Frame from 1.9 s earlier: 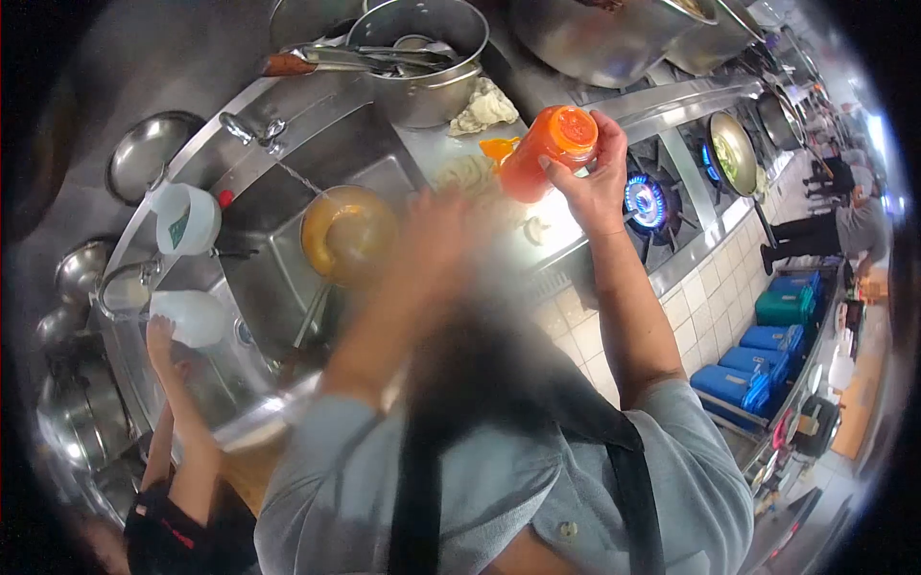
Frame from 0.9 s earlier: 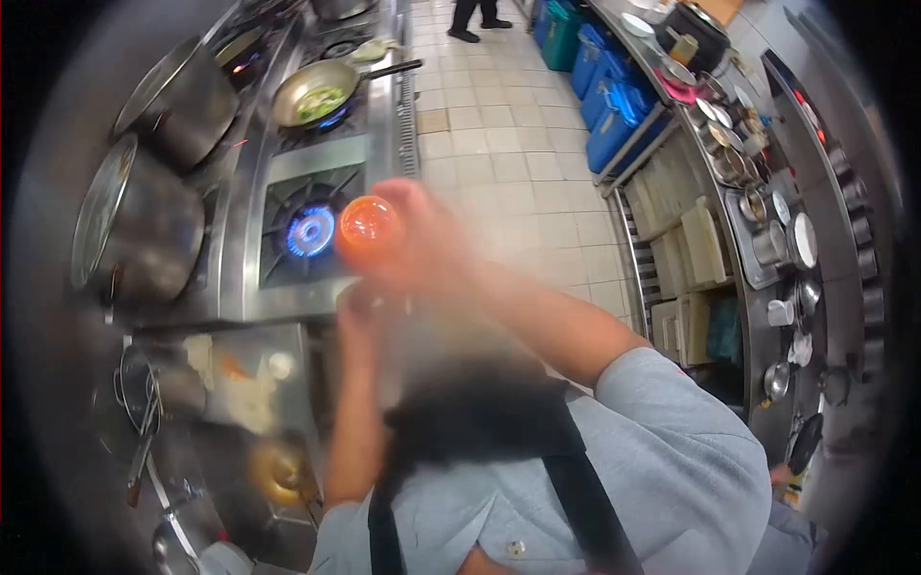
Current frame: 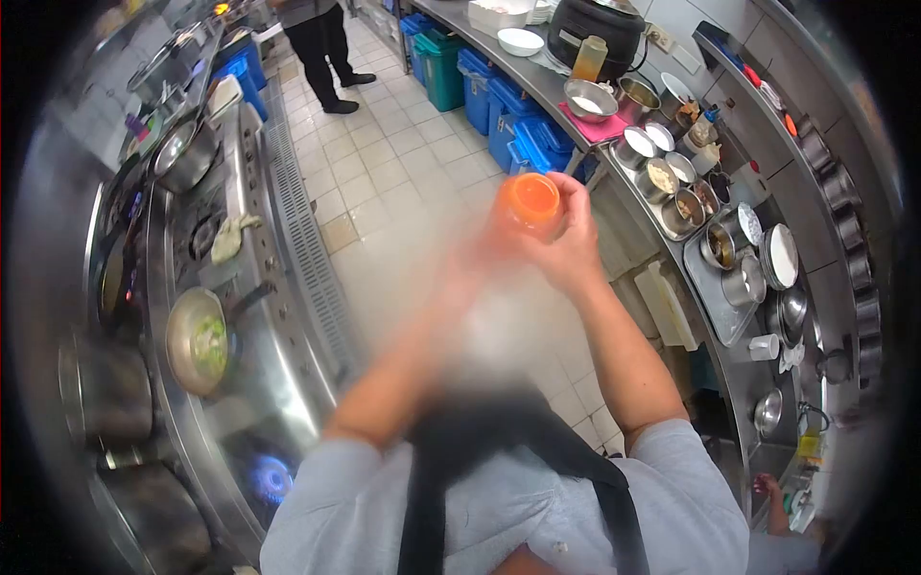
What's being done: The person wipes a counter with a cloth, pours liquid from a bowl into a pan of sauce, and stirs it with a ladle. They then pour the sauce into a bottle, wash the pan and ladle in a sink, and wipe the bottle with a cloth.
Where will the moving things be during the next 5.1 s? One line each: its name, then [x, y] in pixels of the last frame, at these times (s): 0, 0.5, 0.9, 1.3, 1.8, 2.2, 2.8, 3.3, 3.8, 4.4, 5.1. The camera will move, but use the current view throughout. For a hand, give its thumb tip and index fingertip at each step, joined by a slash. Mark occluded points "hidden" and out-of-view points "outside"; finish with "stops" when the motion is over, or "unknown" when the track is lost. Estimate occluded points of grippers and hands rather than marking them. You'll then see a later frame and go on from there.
orange sauce squeeze bottle: [521, 216] [549, 106] [552, 78] [558, 67] [564, 57] [562, 58] [562, 58] [562, 58] hidden hidden hidden
left hand: [514, 256]/[494, 232] [535, 128]/[519, 119] [537, 94]/[528, 88] [545, 70]/[542, 67] [557, 53]/[562, 40] [545, 50]/[561, 35] [560, 27]/[578, 55] outside [782, 162]/[748, 193] [596, 472]/[593, 464] outside
right hand: [516, 228]/[551, 176] [549, 91]/[572, 69] [547, 56]/[569, 43] [551, 46]/[575, 42] [556, 46]/[583, 39] [559, 60]/[595, 61] [575, 198]/[590, 229] [493, 323]/[482, 353] [426, 373]/[400, 386] [388, 456]/[376, 454] outside

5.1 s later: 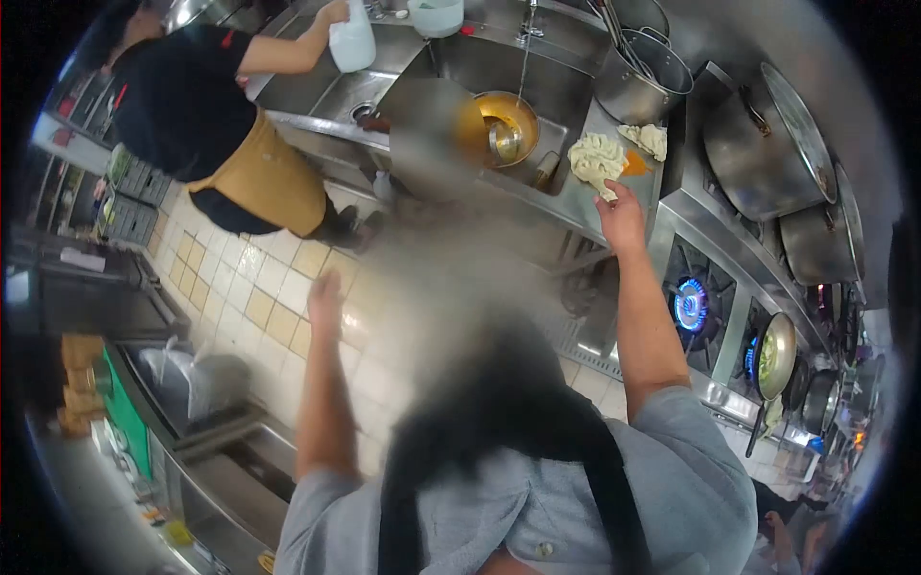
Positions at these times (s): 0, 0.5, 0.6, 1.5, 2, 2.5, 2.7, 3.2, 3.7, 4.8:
cream wiping cloth: [596, 160] [533, 128] [515, 111] [428, 118] [537, 90] [528, 90] [495, 98] [430, 101] [485, 75] [512, 63]
left hand: [335, 275]/[335, 271] [477, 103]/[477, 105] [500, 100]/[499, 99] [437, 92]/[441, 94] [536, 61]/[532, 67] [535, 49]/[529, 59] [489, 57]/[488, 67] [426, 69]/[423, 76] [496, 37]/[495, 45] [513, 16]/[521, 27]
right hand: [597, 196]/[608, 181] [548, 124]/[550, 112] [532, 110]/[534, 98] [535, 38]/[540, 38] [556, 76]/[570, 71] [620, 147]/[654, 159] [593, 127]/[620, 134] [511, 52]/[512, 56] [513, 32]/[507, 36] [522, 45]/[528, 57]

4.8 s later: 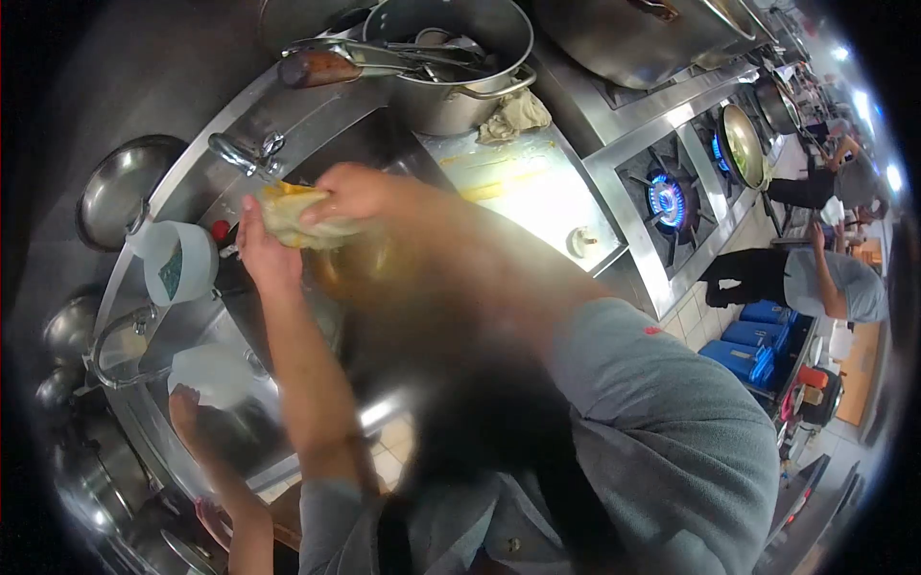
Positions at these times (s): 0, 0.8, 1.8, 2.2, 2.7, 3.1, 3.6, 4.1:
cream wiping cloth: [305, 216] [297, 204] [355, 216] [460, 207] [614, 202] [558, 163] [425, 185] [382, 275]
white squeeze bottle cap: [581, 241] [581, 241] [581, 241] [581, 241] hidden hidden hidden [522, 150]
left hand: [245, 199]/[264, 183] [310, 204]/[299, 189] [338, 204]/[328, 206] [345, 191]/[343, 194] [577, 268]/[588, 253] [551, 272]/[552, 257] [410, 331]/[395, 330] [397, 289]/[378, 287]
right hand: [301, 211]/[317, 201] [279, 164]/[281, 165] [330, 266]/[328, 241] [459, 230]/[472, 209] [604, 215]/[621, 190] [547, 181]/[565, 149] [442, 193]/[431, 177] [521, 160]/[515, 151]

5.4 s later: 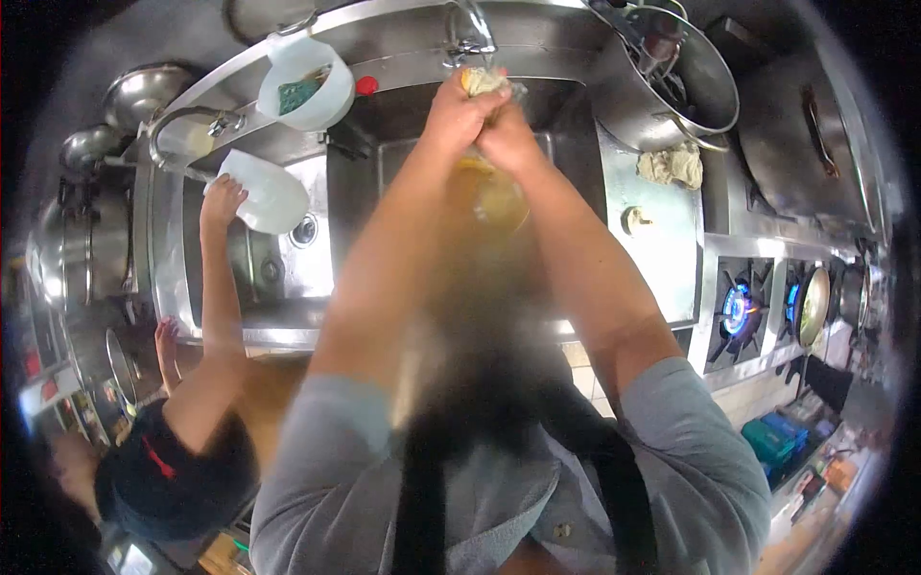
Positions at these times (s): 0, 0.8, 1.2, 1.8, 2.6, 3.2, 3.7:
cream wiping cloth: [485, 83] [486, 112] [508, 196] [694, 312] stops
white squeeze bottle cap: [635, 220] [635, 220] [635, 220] [640, 225] [685, 284] [712, 438] [717, 519]
left hand: [497, 87]/[488, 73] [509, 54]/[504, 83] [518, 144]/[516, 151] [641, 249]/[666, 215] [694, 319]/[713, 294] [713, 456]/[727, 452] [718, 526]/[725, 527]
right hand: [457, 113]/[472, 75] [470, 130]/[474, 117] [535, 234]/[537, 223] [690, 331]/[712, 313] [517, 482]/[509, 484] [612, 519]/[611, 518] [537, 513]/[537, 512]

